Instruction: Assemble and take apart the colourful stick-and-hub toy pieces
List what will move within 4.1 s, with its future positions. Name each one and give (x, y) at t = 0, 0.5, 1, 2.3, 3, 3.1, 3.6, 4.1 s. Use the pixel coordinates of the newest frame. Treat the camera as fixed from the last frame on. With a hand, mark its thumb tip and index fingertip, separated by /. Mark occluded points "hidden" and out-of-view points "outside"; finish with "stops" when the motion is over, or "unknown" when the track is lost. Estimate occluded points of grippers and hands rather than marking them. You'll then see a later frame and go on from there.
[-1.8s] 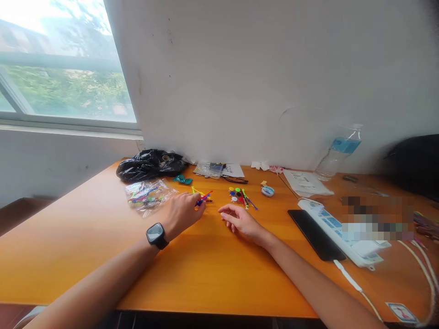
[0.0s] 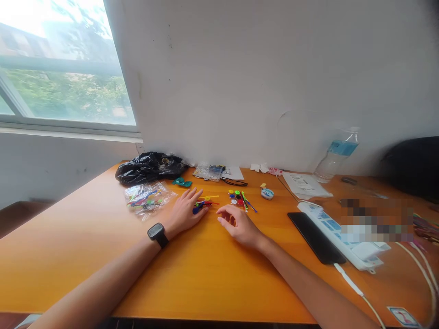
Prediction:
blue stick-and-hub toy: (196, 210) hidden hidden (212, 247) stops
green stick-and-hub toy: (201, 204) (210, 209) (219, 216) (221, 229) stops
yellow stick-and-hub toy: (207, 198) (218, 200) (234, 230) (237, 235) stops
red stick-and-hub toy: (204, 204) hidden hidden (229, 240) stops
white stick-and-hub toy: hidden hidden (197, 217) (210, 230) stops
small clear zip bag: (209, 172) (209, 172) (209, 171) (216, 169) (222, 174) stops
left hand: (207, 208)/(205, 192) (215, 217)/(220, 204) (226, 238)/(238, 238) (218, 189)/(213, 154) (225, 195)/(225, 161) (223, 191)/(225, 161) (222, 193)/(229, 161) (215, 194)/(226, 166)
right hand: (219, 218)/(217, 217) (224, 182)/(219, 178) (219, 177)/(217, 176) (223, 168)/(220, 157) (224, 172)/(220, 160) (224, 172)/(220, 162) (220, 185)/(219, 152) (228, 187)/(224, 155)

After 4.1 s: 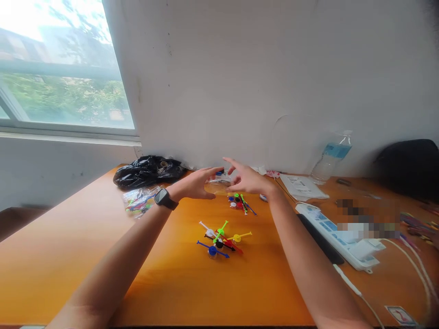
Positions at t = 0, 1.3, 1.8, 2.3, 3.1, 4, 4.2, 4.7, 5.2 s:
green stick-and-hub toy: (221, 232) (221, 232) (221, 232) (221, 232) (216, 217) (216, 180) (205, 182) stops
white stick-and-hub toy: (210, 233) (220, 169) (213, 173) (210, 176) hidden hidden hidden hidden hidden
small clear zip bag: (219, 179) (210, 174) (213, 174) (211, 175) (209, 178) (216, 177) (210, 178) stops
left hand: (214, 197)/(225, 169) (201, 189)/(208, 168) (208, 183)/(213, 165) (207, 186)/(211, 172) (203, 191)/(209, 174) (212, 190)/(219, 171) (210, 188)/(216, 169) stops
right hand: (227, 189)/(223, 158) (225, 159)/(226, 160) (219, 166)/(220, 167) (220, 178)/(221, 180) (222, 212)/(221, 210) (228, 168)/(227, 168) (238, 186)/(235, 188) (255, 230)/(245, 221) (291, 277)/(279, 252)

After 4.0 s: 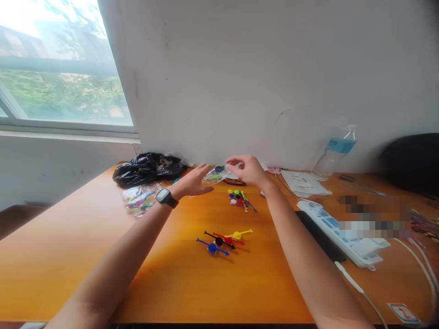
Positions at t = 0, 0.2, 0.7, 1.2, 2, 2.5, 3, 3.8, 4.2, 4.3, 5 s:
green stick-and-hub toy: (216, 177) (205, 180) (205, 179) (206, 179) (205, 181) (206, 180) (206, 181) hidden hidden hidden hidden
yellow stick-and-hub toy: (237, 235) (237, 235) (237, 235) (237, 235) (237, 235) (237, 228) (227, 166) (205, 170) hidden hidden hidden
red stick-and-hub toy: (228, 240) (228, 240) (228, 240) (228, 240) (228, 240) (228, 240) (228, 240) (228, 240) (227, 237) (223, 229) (219, 173)
small clear zip bag: (216, 175) (209, 175) (210, 176) (211, 175) (210, 176) (212, 177) (215, 176) (206, 170) (210, 174) (210, 175) (214, 175)
left hand: (212, 188)/(219, 168) (210, 186)/(216, 167) (209, 187)/(214, 168) (210, 187)/(215, 169) (209, 187)/(215, 169) (210, 189)/(215, 170) (212, 187)/(218, 166) (214, 179)/(214, 166) (208, 183)/(212, 165) (207, 184)/(212, 165) (215, 184)/(219, 164)
right hand: (228, 165)/(227, 165) (239, 183)/(235, 185) (256, 228)/(246, 219) (293, 276)/(280, 250) (270, 225)/(253, 219) (246, 221)/(245, 226) (236, 157)/(237, 158) (218, 230)/(221, 226) (215, 235)/(217, 232) (215, 225)/(217, 223) (227, 164)/(228, 167)

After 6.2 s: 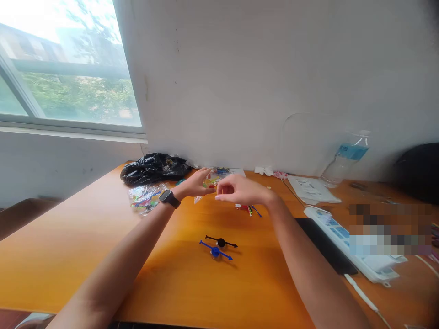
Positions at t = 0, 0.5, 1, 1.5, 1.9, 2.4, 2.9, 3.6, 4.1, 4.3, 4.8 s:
blue stick-and-hub toy: (215, 251) (215, 251) (215, 251) (215, 251) (215, 251) (215, 251) (216, 257) (235, 183) (228, 171) (225, 175) (226, 177)
black stick-and-hub toy: (221, 242) (221, 242) (229, 164) (222, 177) (219, 184) (213, 186) (214, 189) (216, 187) hidden hidden hidden
small clear zip bag: (211, 181) (211, 181) (213, 181) (217, 183) (218, 184) (212, 183) (214, 185) (215, 185) (221, 181) stops
left hand: (214, 189)/(218, 175) (214, 191)/(217, 176) (215, 191)/(219, 173) (222, 192)/(229, 173) (223, 191)/(224, 183) (214, 191)/(221, 176) (214, 194)/(221, 178) (215, 194)/(220, 182) (221, 192)/(226, 177) (223, 193)/(225, 182) (222, 195)/(228, 181)
right hand: (219, 198)/(223, 201) (208, 240)/(209, 237) (243, 164)/(244, 166) (232, 171)/(231, 172) (227, 177)/(225, 178) (222, 189)/(231, 195) (212, 260)/(205, 253) (233, 172)/(232, 171) (233, 163)/(235, 167) (230, 167)/(232, 172) (233, 171)/(228, 173)

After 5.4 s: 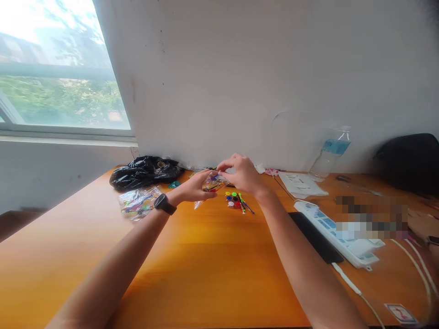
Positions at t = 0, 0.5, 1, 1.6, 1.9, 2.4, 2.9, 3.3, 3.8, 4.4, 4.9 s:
blue stick-and-hub toy: (215, 177) hidden hidden hidden hidden (206, 186) (207, 195) (213, 189) (215, 191) (215, 195) (209, 194)
yellow stick-and-hub toy: hidden hidden hidden (201, 205) (210, 199) (206, 195) (205, 204) (205, 196) (210, 199) (211, 197) (201, 198)
red stick-and-hub toy: hidden hidden (215, 200) (211, 202) (213, 197) (217, 187) (217, 203) (219, 194) (230, 197) (221, 197) (214, 197)
black stick-and-hub toy: hidden hidden (215, 196) (211, 200) (218, 201) (216, 190) (221, 201) (222, 194) (227, 193) (225, 198) (219, 197)
small clear zip bag: (212, 183) (211, 182) (213, 197) (207, 199) (213, 199) (210, 186) (215, 195) (216, 190) (220, 192) (219, 192) (213, 192)
left hand: (215, 194)/(221, 181) (212, 194)/(217, 184) (213, 189)/(218, 179) (213, 195)/(213, 183) (206, 194)/(212, 185) (201, 174)/(204, 171) (207, 188)/(214, 175) (211, 191)/(207, 190) (210, 182)/(215, 173) (209, 180)/(213, 169) (212, 183)/(214, 181)
right hand: (220, 172)/(217, 172) (219, 188)/(227, 190) (229, 178)/(225, 180) (218, 187)/(218, 189) (217, 182)/(217, 186) (217, 177)/(216, 181) (219, 178)/(220, 182) (215, 175)/(220, 179) (218, 173)/(220, 178) (217, 179)/(220, 182) (212, 177)/(217, 177)

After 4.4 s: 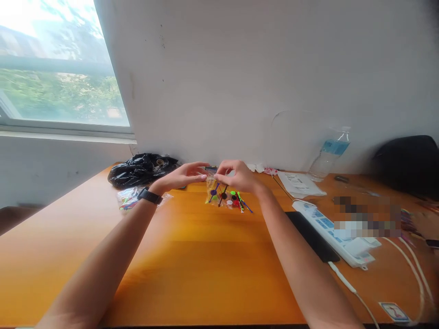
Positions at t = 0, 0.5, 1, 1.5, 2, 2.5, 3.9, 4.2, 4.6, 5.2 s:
blue stick-and-hub toy: (213, 193) (207, 192) (208, 184) (212, 184) (214, 183) (211, 181) (211, 182) (213, 189) (213, 183) (213, 182)
green stick-and-hub toy: (215, 198) (205, 196) (203, 188) (208, 188) (209, 187) (207, 186) (206, 187) (208, 192) (208, 188) (208, 186)
yellow stick-and-hub toy: (209, 195) (199, 196) (198, 184) (202, 185) (203, 185) (201, 183) (201, 184) (203, 190) (202, 186) (202, 183)
red stick-and-hub toy: (219, 195) (212, 195) (212, 189) (217, 184) (218, 183) (215, 185) (216, 183) (217, 190) (217, 185) (216, 186)
black stick-and-hub toy: (224, 196) (217, 195) (217, 186) (222, 186) (223, 184) (218, 184) (220, 184) (222, 191) (222, 186) (221, 183)
small clear zip bag: (217, 190) (211, 189) (210, 180) (214, 178) (215, 176) (212, 178) (213, 179) (214, 183) (214, 178) (213, 177)
left hand: (208, 178)/(212, 166) (211, 181)/(212, 179) (208, 166)/(208, 173) (206, 162)/(205, 156) (202, 158)/(204, 156) (211, 163)/(209, 161) (206, 158)/(206, 156) (212, 167)/(213, 162) (207, 163)/(209, 160) (212, 164)/(211, 158)
right hand: (215, 177)/(218, 180) (211, 175)/(216, 175) (222, 166)/(224, 164) (226, 159)/(226, 153) (231, 159)/(228, 160) (218, 165)/(220, 156) (224, 158)/(222, 155) (216, 165)/(217, 168) (225, 161)/(220, 159) (220, 163)/(220, 158)

